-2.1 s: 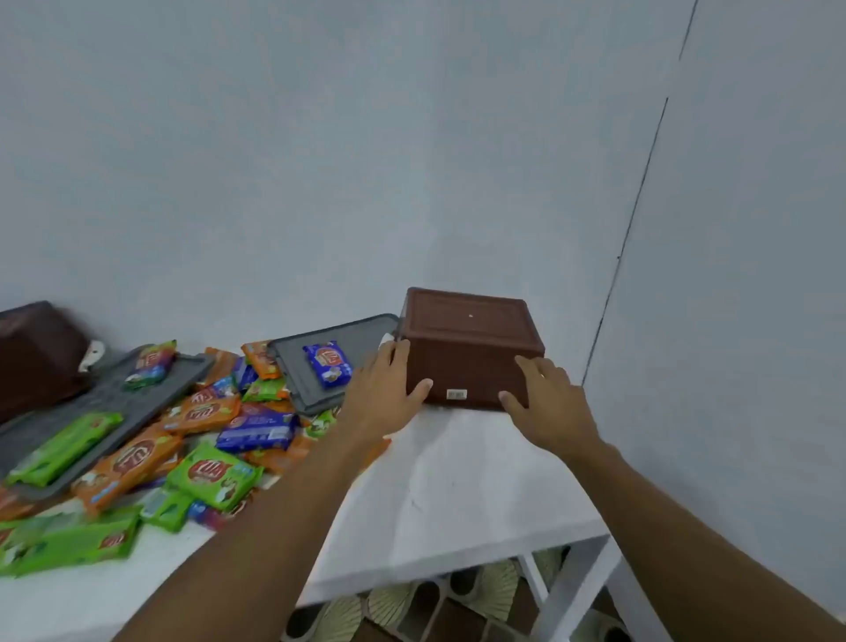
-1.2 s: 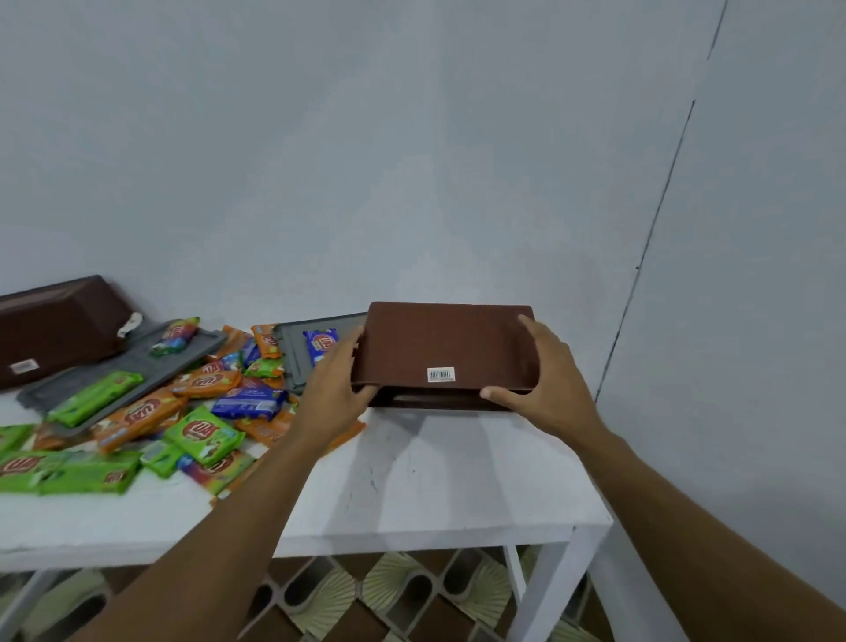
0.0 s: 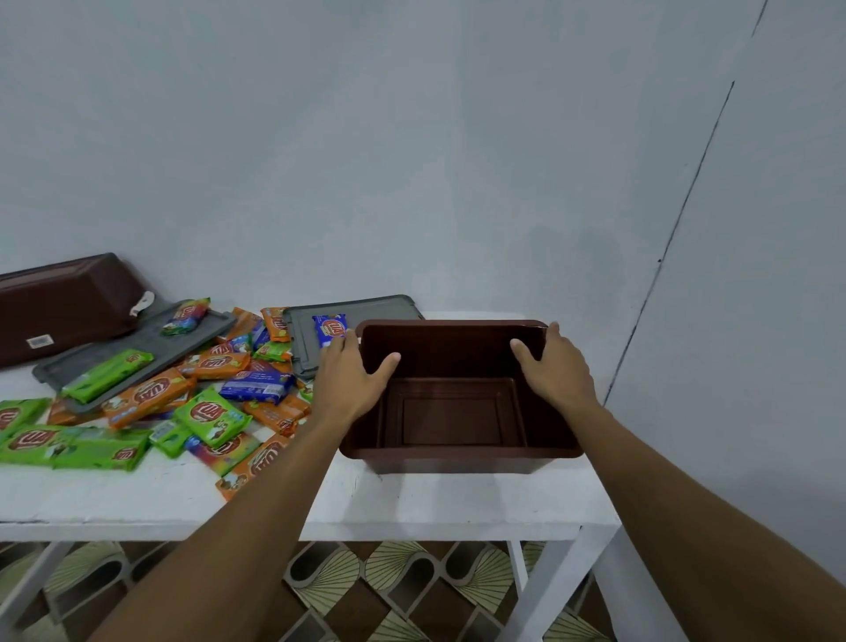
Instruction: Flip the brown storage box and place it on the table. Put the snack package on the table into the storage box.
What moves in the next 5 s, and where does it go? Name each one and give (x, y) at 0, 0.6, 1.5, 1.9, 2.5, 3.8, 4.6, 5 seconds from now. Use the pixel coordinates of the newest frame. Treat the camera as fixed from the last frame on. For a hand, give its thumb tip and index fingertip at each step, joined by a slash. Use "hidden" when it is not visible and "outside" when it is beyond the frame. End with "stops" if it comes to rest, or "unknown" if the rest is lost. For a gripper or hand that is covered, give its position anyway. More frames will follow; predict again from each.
green snack package: (211, 416) (211, 416) (220, 426) (205, 417) (211, 390) (417, 418) (416, 413) (420, 412)
orange snack package: (254, 466) (254, 466) (254, 466) (255, 472) (268, 421) (489, 424) (490, 413) (479, 412)
left hand: (396, 351)/(357, 333) (398, 365)/(375, 338) (204, 444)/(231, 400) (201, 445)/(215, 391) (202, 411)/(216, 360) (422, 424)/(423, 392) (426, 420)/(422, 394) (398, 367)/(400, 354)
right hand: (514, 340)/(555, 323) (485, 359)/(497, 337) (276, 448)/(269, 429) (252, 490)/(265, 432) (266, 418)/(262, 388) (479, 435)/(491, 403) (475, 419)/(482, 402) (452, 384)/(449, 376)

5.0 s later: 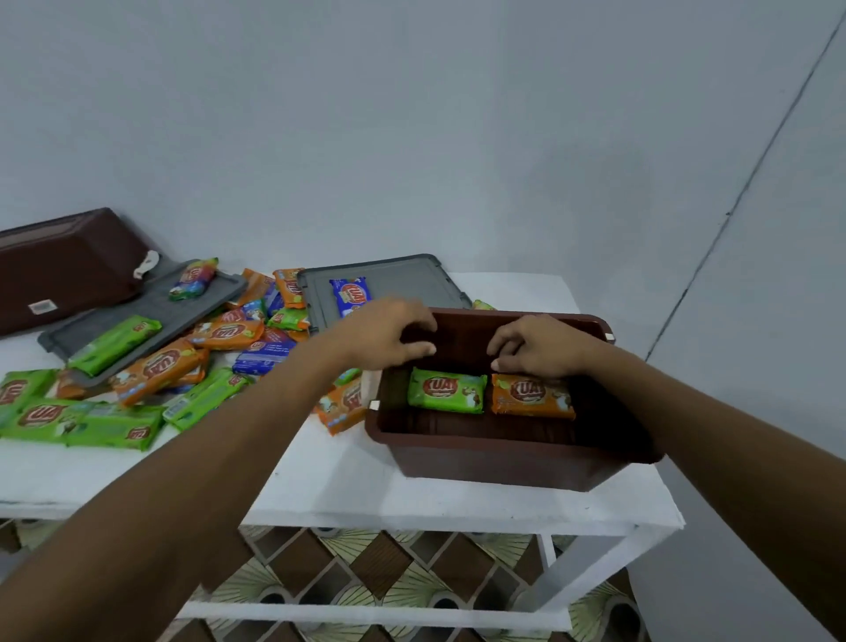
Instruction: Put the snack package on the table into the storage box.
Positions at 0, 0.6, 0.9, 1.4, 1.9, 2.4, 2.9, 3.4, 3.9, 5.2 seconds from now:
rainbow snack package: (238, 429) (239, 431) (223, 414) (204, 382) (279, 324) (457, 371) (451, 431) stops
orange snack package: (344, 405) (317, 411) (333, 410) (310, 415) (389, 329) (547, 396) (541, 433) (537, 443) (533, 435) (533, 435)
left hand: (432, 347)/(432, 330) (225, 450)/(259, 407) (223, 445)/(247, 383) (207, 414)/(226, 353) (280, 323)/(294, 309) (465, 362)/(470, 349) (458, 409)/(464, 409) (461, 420)/(472, 421) (458, 404)/(471, 382) (216, 415)/(210, 382)
right hand: (493, 365)/(488, 354) (319, 404)/(306, 394) (337, 411)/(332, 380) (267, 421)/(289, 376) (391, 315)/(385, 294) (549, 377)/(544, 372) (551, 413)/(546, 413) (533, 412)/(526, 422) (520, 402)/(514, 388) (256, 388)/(269, 344)

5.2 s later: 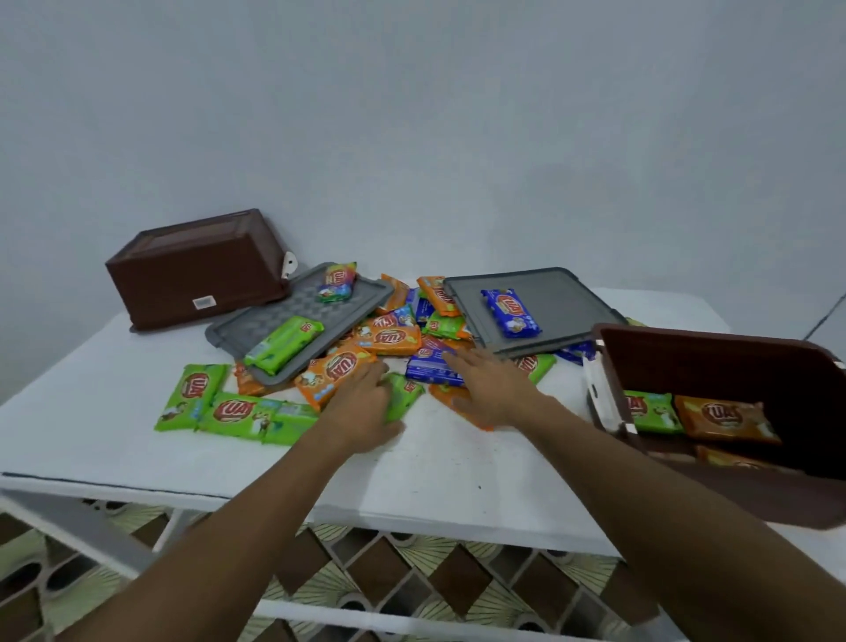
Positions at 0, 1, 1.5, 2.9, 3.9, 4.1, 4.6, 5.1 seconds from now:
green snack package: (394, 397) (426, 366) (615, 340) (645, 406) (652, 402) stops
blue snack package: (436, 365) (510, 325) (725, 362) (738, 412) stops
orange snack package: (336, 369) (336, 369) (336, 369) (336, 369) (348, 368) (348, 373) (385, 371) (457, 346)
orange snack package: (463, 404) (463, 404) (463, 404) (463, 404) (466, 397) (461, 393) (471, 386) (536, 349)
left hand: (404, 421)/(387, 386) (451, 333)/(449, 348) (637, 325)/(642, 320) (675, 422)/(651, 381) (365, 389)/(363, 350) (351, 391)/(367, 347) (380, 339)/(401, 353) (481, 323)/(474, 315)
right hand: (447, 396)/(448, 352) (502, 319)/(513, 318) (742, 361)/(724, 345) (731, 418)/(722, 394) (452, 399)/(460, 376) (454, 414)/(466, 374) (477, 361)/(464, 374) (533, 324)/(526, 330)

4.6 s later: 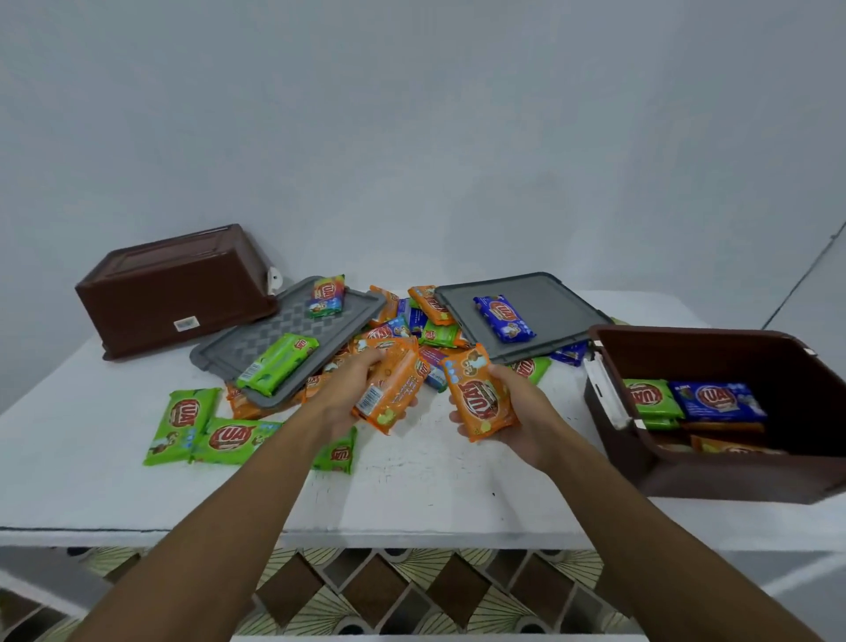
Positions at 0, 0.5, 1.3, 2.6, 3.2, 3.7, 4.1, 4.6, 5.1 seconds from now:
orange snack package: (393, 384) (469, 355) (693, 440) (680, 450) stops
orange snack package: (478, 393) (541, 353) (757, 443) (746, 452) stops
orange snack package: (373, 344) (373, 344) (373, 344) (373, 344) (403, 349) (414, 322) (473, 312) (646, 332) (681, 368)
blue snack package: (502, 318) (502, 318) (502, 318) (502, 318) (498, 316) (487, 310) (550, 300) (723, 344) (743, 385)
left hand: (386, 352)/(406, 365) (491, 331)/(479, 323) (682, 443)/(690, 428) (582, 320)/(580, 321) (410, 364)/(411, 330) (432, 337)/(416, 308) (493, 288)/(480, 285) (669, 324)/(644, 304) (684, 370)/(665, 349)
right hand: (485, 368)/(470, 382) (541, 329)/(532, 336) (771, 441)/(726, 430) (671, 334)/(660, 337) (496, 321)/(498, 306) (473, 327)/(482, 308) (542, 278)/(532, 288) (721, 343)/(712, 331) (748, 365)/(755, 346)

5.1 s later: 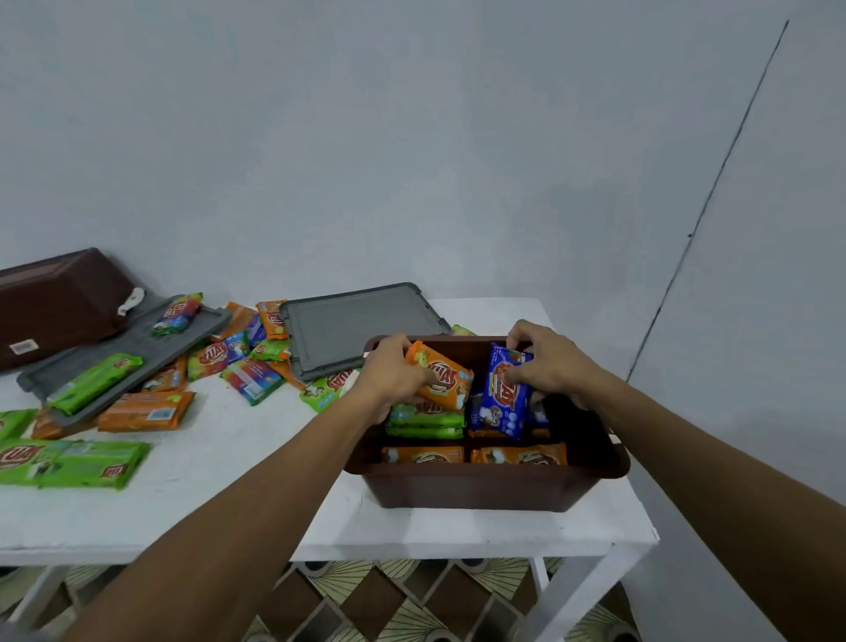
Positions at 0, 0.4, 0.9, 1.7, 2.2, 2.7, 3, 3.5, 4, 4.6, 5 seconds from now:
orange snack package: (438, 376) (440, 402) (430, 402) stops
blue snack package: (504, 390) (505, 400) (502, 404) stops
orange snack package: (145, 410) (145, 410) (145, 410) (145, 410) (145, 410) (147, 399) (136, 366) (182, 373) (366, 366) (423, 447) (423, 453)
rainbow snack package: (252, 379) (252, 379) (252, 379) (252, 379) (252, 379) (242, 386) (242, 375) (256, 342) (468, 358) (522, 451) (522, 454)
left hand: (437, 377)/(422, 357) (416, 389)/(422, 369) (419, 406)/(420, 383) (317, 360)/(318, 359) (149, 408)/(156, 390) (155, 410)/(163, 378) (142, 364)/(166, 353) (187, 353)/(206, 352) (378, 345)/(388, 338) (435, 430)/(457, 434) (453, 410)/(459, 428)
right hand: (501, 371)/(510, 351) (494, 390)/(479, 360) (494, 417)/(486, 378) (375, 356)/(372, 364) (214, 389)/(230, 369) (221, 405)/(248, 379) (245, 363)/(253, 371) (246, 335)/(259, 339) (455, 341)/(452, 343) (504, 431)/(493, 441) (500, 414)/(487, 432)

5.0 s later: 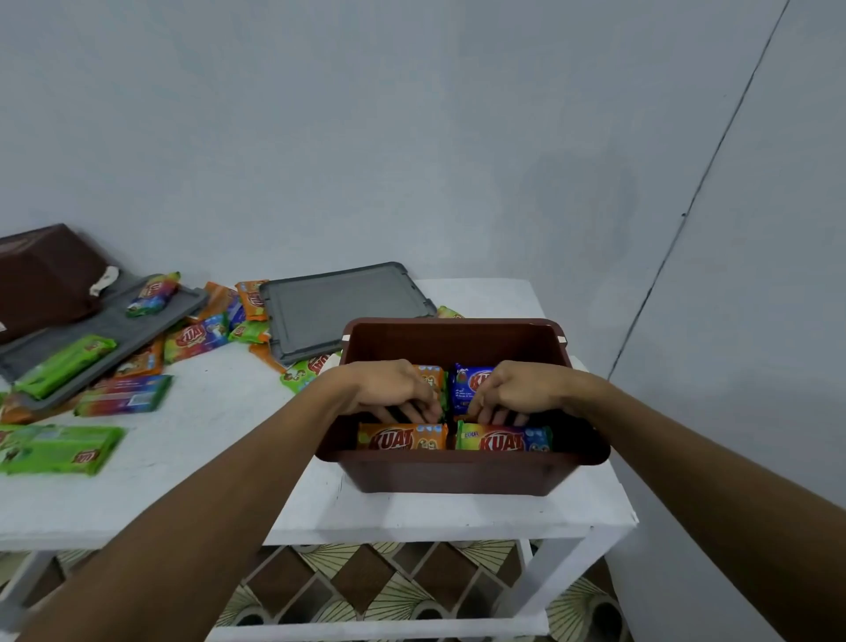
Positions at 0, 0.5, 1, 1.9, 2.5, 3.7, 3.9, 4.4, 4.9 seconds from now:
green snack package: (62, 449) (62, 449) (62, 449) (52, 417) (65, 398) (403, 368) (410, 374) (415, 377) (401, 377)
rainbow snack package: (123, 394) (123, 394) (123, 394) (131, 409) (167, 371) (487, 378) stops
left hand: (434, 395)/(441, 413) (401, 337)/(406, 344) (142, 391)/(148, 395) (38, 377)/(82, 392) (78, 373)/(72, 367) (400, 343)/(404, 339) (397, 350)/(406, 341) (420, 389)/(429, 357) (391, 299)/(402, 329)
right hand: (482, 399)/(469, 416) (442, 345)/(436, 361) (221, 357)/(214, 371) (133, 426)/(147, 391) (184, 347)/(189, 364) (498, 362)/(485, 357) (497, 357)/(489, 344) (487, 391)/(472, 361) (458, 335)/(444, 345)

